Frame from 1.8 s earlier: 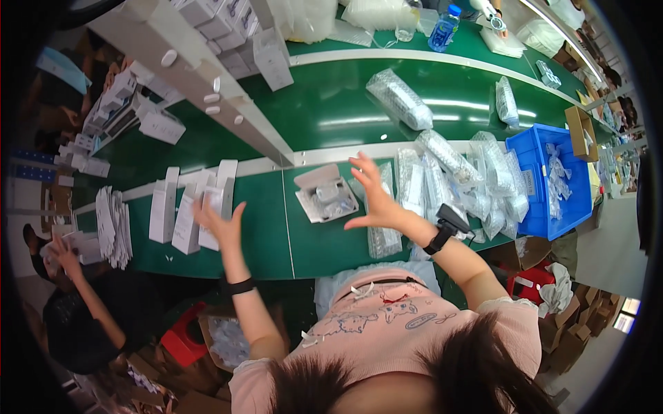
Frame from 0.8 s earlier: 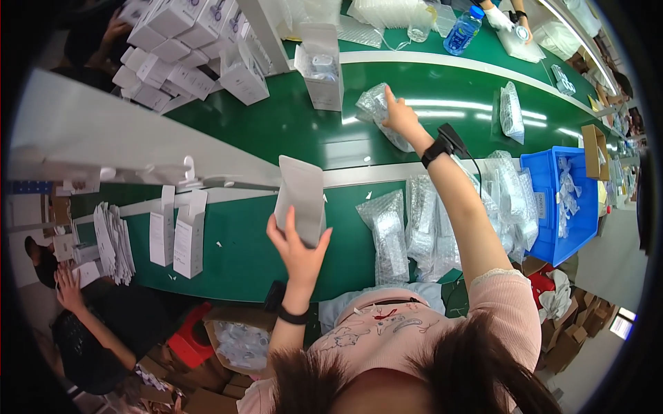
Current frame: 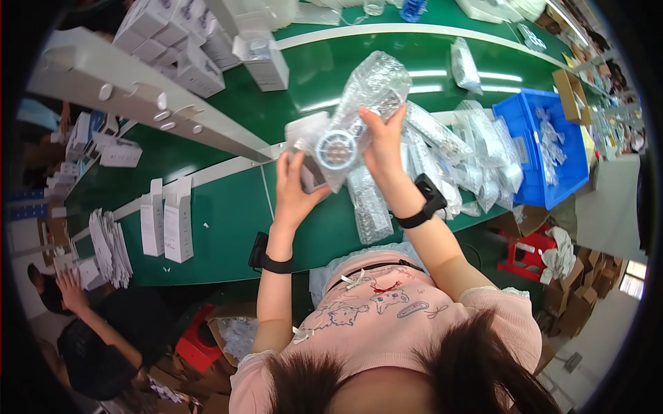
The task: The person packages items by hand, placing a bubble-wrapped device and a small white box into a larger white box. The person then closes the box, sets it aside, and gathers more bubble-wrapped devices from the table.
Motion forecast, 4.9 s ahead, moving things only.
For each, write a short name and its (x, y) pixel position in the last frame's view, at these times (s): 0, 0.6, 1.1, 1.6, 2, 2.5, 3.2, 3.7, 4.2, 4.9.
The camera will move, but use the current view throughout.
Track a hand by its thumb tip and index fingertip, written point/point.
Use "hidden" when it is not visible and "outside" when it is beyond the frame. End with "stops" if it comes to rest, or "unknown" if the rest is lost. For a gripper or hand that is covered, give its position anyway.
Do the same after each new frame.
white product box: (311, 155) (300, 167) (298, 170) (290, 176) (285, 179) (291, 175) (289, 130) (313, 20) (280, 40) (280, 40)
white product box: (178, 224) (178, 224) (178, 224) (178, 224) (178, 224) (178, 224) (201, 228) (277, 237) (317, 147) (298, 161)
bubble-wrapped device: (359, 116) (303, 174) (298, 181) (295, 186) (291, 187) (299, 181) (297, 138) (319, 25) (297, 34) hidden
bubble-wrapped device: (465, 65) (465, 65) (465, 65) (465, 65) (465, 65) (465, 65) (465, 65) (465, 65) (366, 55) (307, 161)
small bagged white accessory: hidden hidden (443, 157) (303, 181) (298, 182) (307, 176) (300, 143) (320, 28) hidden hidden
left hand: (327, 190)/(301, 154) (321, 188)/(284, 178) (313, 191)/(285, 173) (295, 176)/(290, 176) (295, 174)/(290, 173) (298, 171)/(293, 169) (216, 233)/(208, 212) (290, 246)/(275, 208) (336, 188)/(306, 147) (326, 176)/(283, 172)
right hand: (359, 112)/(385, 90) (413, 154)/(419, 144) (443, 142)/(443, 142) (314, 185)/(318, 178) (307, 192)/(315, 180) (324, 193)/(322, 180) (317, 165)/(307, 113) (334, 59)/(337, 24) (372, 47)/(383, 30) (351, 146)/(344, 128)

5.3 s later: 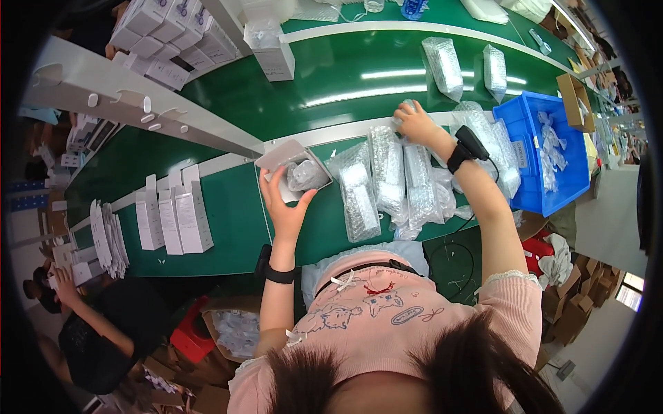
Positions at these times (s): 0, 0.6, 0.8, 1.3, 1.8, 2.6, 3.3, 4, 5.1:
white product box: (294, 173) (296, 168) (294, 168) (319, 113) (187, 94) stops
white product box: (194, 216) (194, 216) (194, 216) (218, 223) (286, 233) (302, 159) (296, 170) (298, 174) (298, 70)
white product box: (171, 219) (171, 219) (171, 219) (171, 219) (171, 219) (171, 219) (171, 219) (171, 219) (212, 217)
bubble-wrapped device: (304, 175) (300, 174) (297, 179) (319, 110) (298, 52) hidden hidden hidden hidden
bubble-wrapped device: (443, 67) (443, 67) (443, 67) (443, 67) (443, 67) (335, 112) (302, 176) (297, 175) (309, 72)
small bagged white accessory: (407, 110) (303, 175) (299, 173) (320, 107) (298, 49) hidden hidden hidden hidden
small bagged white accessory: hidden hidden hidden hidden hidden hidden (438, 154) (401, 155) (314, 71)
left hand: (311, 190)/(279, 173) (290, 174)/(281, 175) (279, 177)/(267, 170) (237, 234)/(203, 219) (286, 227)/(257, 208) (330, 173)/(290, 158) (318, 188)/(272, 172) (289, 173)/(279, 178) (223, 238)/(209, 218)
right hand: (408, 132)/(405, 131) (327, 182)/(319, 175) (317, 190)/(304, 178) (320, 131)/(336, 70) (353, 66)/(352, 28) (345, 88)/(379, 73) (439, 168)/(432, 159) (411, 164)/(412, 146) (315, 97)/(315, 52)

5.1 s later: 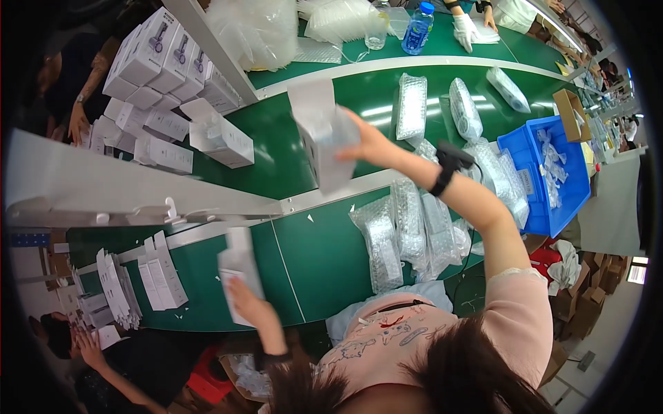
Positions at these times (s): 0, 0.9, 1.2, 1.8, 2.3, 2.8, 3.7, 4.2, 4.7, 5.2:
white product box: (326, 140) (211, 153) stops
white product box: (240, 277) (334, 225) (335, 213) (322, 226) (323, 235) (328, 246) (327, 219) (291, 114) stops
white product box: (168, 275) (168, 275) (168, 275) (168, 275) (168, 275) (168, 275) (212, 284) (299, 281) (339, 224) (357, 238)
bubble-wrapped device: (411, 108) (388, 135) (361, 188) (321, 229) (326, 234) (330, 240) (330, 221) (295, 97) hidden hidden
bubble-wrapped device: (465, 110) (465, 110) (465, 110) (465, 110) (465, 110) (465, 110) (465, 110) (465, 110) (391, 137) (370, 205)
small bagged white accessory: hidden hidden (464, 244) (452, 235) (451, 231) (334, 246) (335, 225) (299, 104) hidden hidden
left hand: (251, 295)/(236, 277) (347, 250)/(313, 214) (357, 227)/(316, 218) (340, 240)/(296, 233) (318, 236)/(309, 238) (317, 233)/(307, 233) (225, 298)/(198, 282) (295, 282)/(265, 262) (347, 252)/(309, 221) (368, 237)/(336, 235)
right hand: (339, 160)/(334, 111) (389, 108)/(391, 89) (365, 173)/(386, 152) (452, 224)/(450, 213) (459, 226)/(460, 219) (359, 245)/(353, 244) (348, 238)/(337, 185) (327, 115)/(325, 75) (394, 114)/(392, 100) (367, 213)/(388, 191)

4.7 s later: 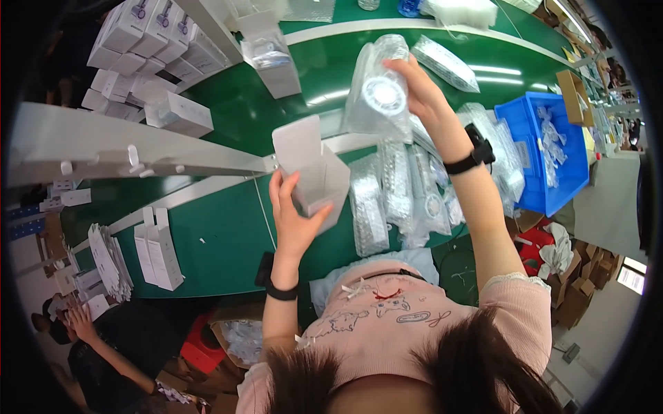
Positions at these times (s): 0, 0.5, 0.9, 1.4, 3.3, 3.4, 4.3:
white product box: (314, 174) (341, 194) (324, 208) (317, 226) (266, 57) (268, 59) hidden
white product box: (164, 255) (164, 255) (164, 255) (164, 255) (164, 255) (164, 255) (221, 276)
white product box: (146, 252) (146, 252) (146, 252) (146, 252) (146, 252) (146, 252) (206, 248)
bubble-wrapped device: (380, 90) (365, 163) (328, 211) (321, 222) hidden hidden hidden
bubble-wrapped device: (445, 64) (445, 64) (445, 64) (445, 64) hidden hidden (367, 75)
left hand: (327, 209)/(287, 173) (351, 195)/(315, 189) (337, 220)/(299, 210) (318, 217)/(308, 216) (207, 243)/(177, 235) (197, 238)/(168, 231) (231, 251)/(196, 245)
right hand: (383, 65)/(382, 52) (347, 164)/(369, 140) (439, 173)/(429, 162) (445, 179)/(443, 169) (308, 70)/(318, 37) (302, 60)/(312, 30) (372, 86)/(372, 59)

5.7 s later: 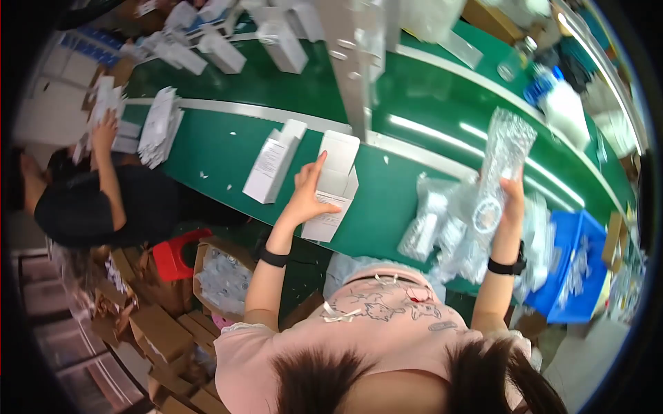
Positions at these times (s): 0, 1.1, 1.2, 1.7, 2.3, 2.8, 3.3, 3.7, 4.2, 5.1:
white product box: (331, 190) (380, 220) (381, 221) (387, 215) (388, 214) (388, 213) (393, 220) (399, 177) (390, 155) (374, 157)
bubble-wrapped device: (499, 174) (427, 218) (427, 220) (429, 218) (430, 216) (430, 213) (431, 225) (468, 170) (418, 144) (380, 165)
small bagged white accessory: hidden hidden hidden hidden hidden hidden hidden hidden (499, 247) (481, 250)
left hand: (339, 212)/(329, 159) (393, 231)/(378, 194) (394, 232)/(380, 196) (399, 232)/(387, 195) (399, 232)/(388, 194) (399, 230)/(387, 193) (401, 238)/(389, 200) (407, 206)/(387, 173) (408, 177)/(376, 159) (383, 180)/(358, 157)
right hand: (505, 180)/(508, 148) (438, 206)/(429, 201) (439, 208)/(429, 203) (439, 205)/(430, 202) (439, 205)/(430, 201) (436, 205)/(432, 198) (437, 209)/(431, 206) (479, 174)/(481, 160) (420, 168)/(442, 158) (481, 253)/(490, 249)

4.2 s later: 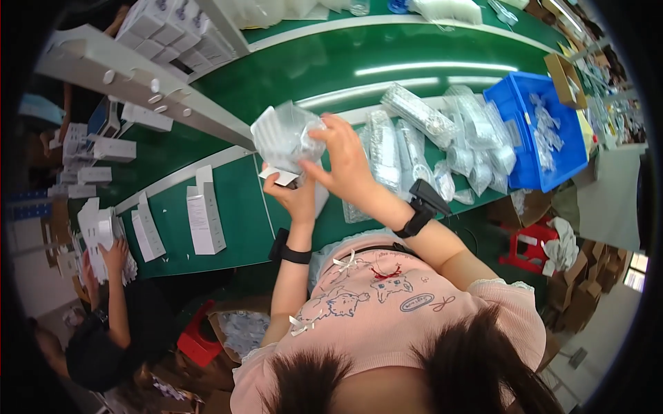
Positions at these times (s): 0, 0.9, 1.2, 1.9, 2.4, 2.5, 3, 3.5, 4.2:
white product box: (289, 155) (277, 166) (279, 163) (315, 190) (312, 186) (312, 184) (311, 184) (312, 179) (309, 177)
bubble-wrapped device: (290, 137) (286, 170) (288, 170) hidden hidden hidden hidden hidden hidden
small bagged white accessory: (443, 180) (442, 180) (438, 174) (294, 246) (308, 247) (307, 242) (300, 241) (299, 230) (299, 216)
left hand: (318, 164)/(277, 169) (299, 181)/(261, 177) (292, 179)/(259, 164) (305, 181)/(301, 182) (308, 180)/(301, 183) (310, 180)/(301, 182) (306, 179)/(298, 181) (305, 179)/(297, 182) (304, 178)/(293, 183)
right hand: (310, 155)/(320, 134) (445, 181)/(452, 172) (445, 185)/(450, 180) (331, 195)/(311, 199) (334, 205)/(320, 201) (335, 201)/(321, 198) (328, 201)/(308, 200) (327, 198)/(319, 192) (331, 180)/(324, 168)

